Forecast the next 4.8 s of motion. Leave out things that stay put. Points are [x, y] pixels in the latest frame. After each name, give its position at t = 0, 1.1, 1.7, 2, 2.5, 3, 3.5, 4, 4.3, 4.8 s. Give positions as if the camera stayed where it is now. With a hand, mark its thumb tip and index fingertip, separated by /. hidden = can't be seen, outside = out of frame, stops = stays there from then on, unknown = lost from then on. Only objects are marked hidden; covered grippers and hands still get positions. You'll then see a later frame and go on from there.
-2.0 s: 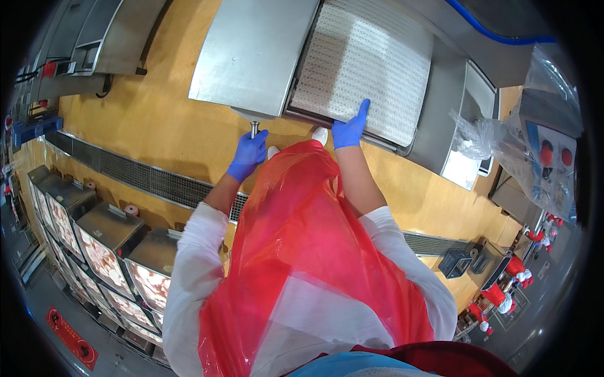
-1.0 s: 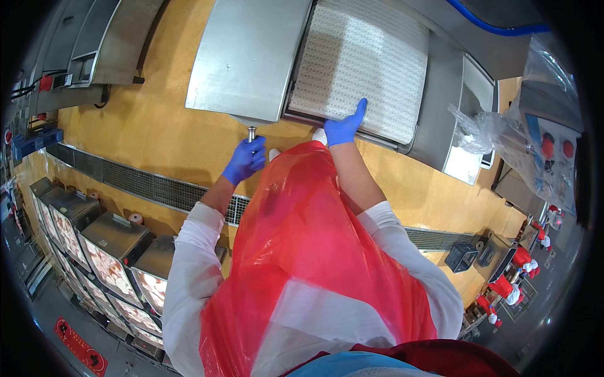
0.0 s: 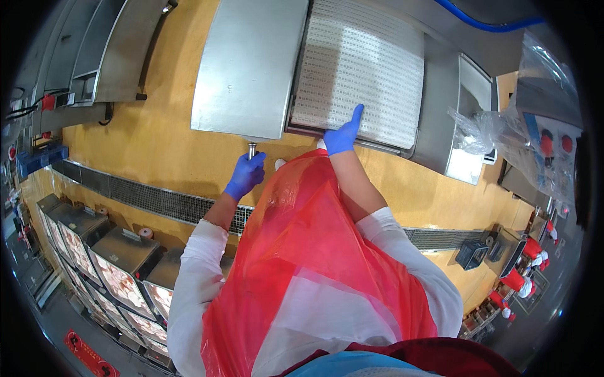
right hand: [361, 104]/[348, 97] [360, 104]/[347, 100] [358, 102]/[341, 104] [354, 103]/[341, 107] [344, 128]/[338, 130] [398, 113]/[400, 111] [398, 114]/[399, 109] [404, 115]/[404, 113] [401, 124]/[401, 120] [398, 116]/[399, 115]

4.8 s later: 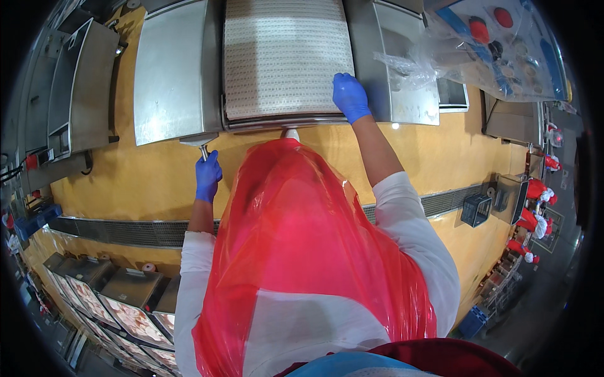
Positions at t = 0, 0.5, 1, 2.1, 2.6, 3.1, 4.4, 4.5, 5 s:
left hand: [216, 151]/[212, 161] [217, 151]/[214, 158] [218, 152]/[214, 159] [216, 153]/[211, 160] [217, 151]/[212, 159] [211, 155]/[206, 164] [204, 156]/[203, 163] stops
right hand: [338, 84]/[339, 83] [343, 79]/[344, 81] [338, 83]/[340, 82] [351, 132]/[349, 127] [339, 101]/[338, 101] [366, 164]/[367, 166] [313, 128]/[315, 110] [300, 132]/[299, 112] [298, 130]/[300, 116]

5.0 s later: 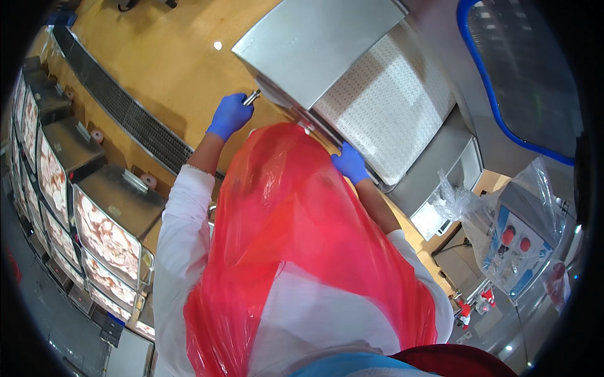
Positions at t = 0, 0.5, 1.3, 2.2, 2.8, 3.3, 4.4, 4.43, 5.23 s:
white modular belt conveyor with steel frame: [387, 108] [385, 102] [377, 104] [388, 108] [388, 108] [388, 108] [361, 133] [361, 131] [347, 146]
left hand: [250, 103]/[246, 107] [249, 102]/[245, 105] [240, 103]/[234, 106] [244, 96]/[237, 99] [246, 100]/[237, 103] [244, 101]/[236, 104] [256, 104]/[251, 103] [257, 105]/[253, 106] [261, 144]/[278, 133]
right hand: [334, 153]/[343, 143] [332, 150]/[341, 144] [322, 153]/[333, 137] [491, 263]/[502, 266] [487, 242]/[496, 253] [378, 184]/[388, 174] [304, 186]/[314, 171] [307, 190]/[316, 176] [346, 250]/[343, 252]

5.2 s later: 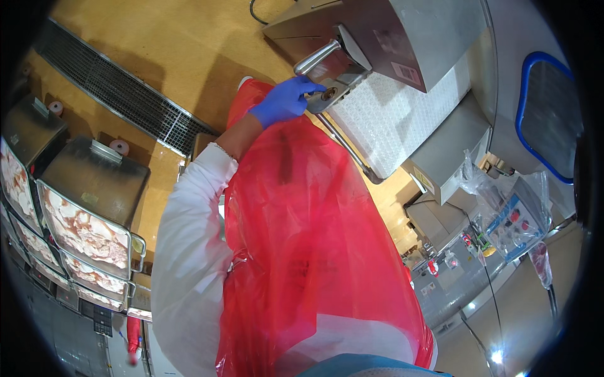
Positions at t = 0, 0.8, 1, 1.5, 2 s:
left hand: [301, 99]/[323, 88] [308, 92]/[314, 82] [313, 73]/[312, 63] [311, 73]/[310, 69] [291, 59]/[286, 58]
right hand: [365, 210]/[360, 211] [369, 216]/[363, 218] [368, 214]/[361, 217] [360, 189]/[358, 187] [372, 165]/[372, 170]

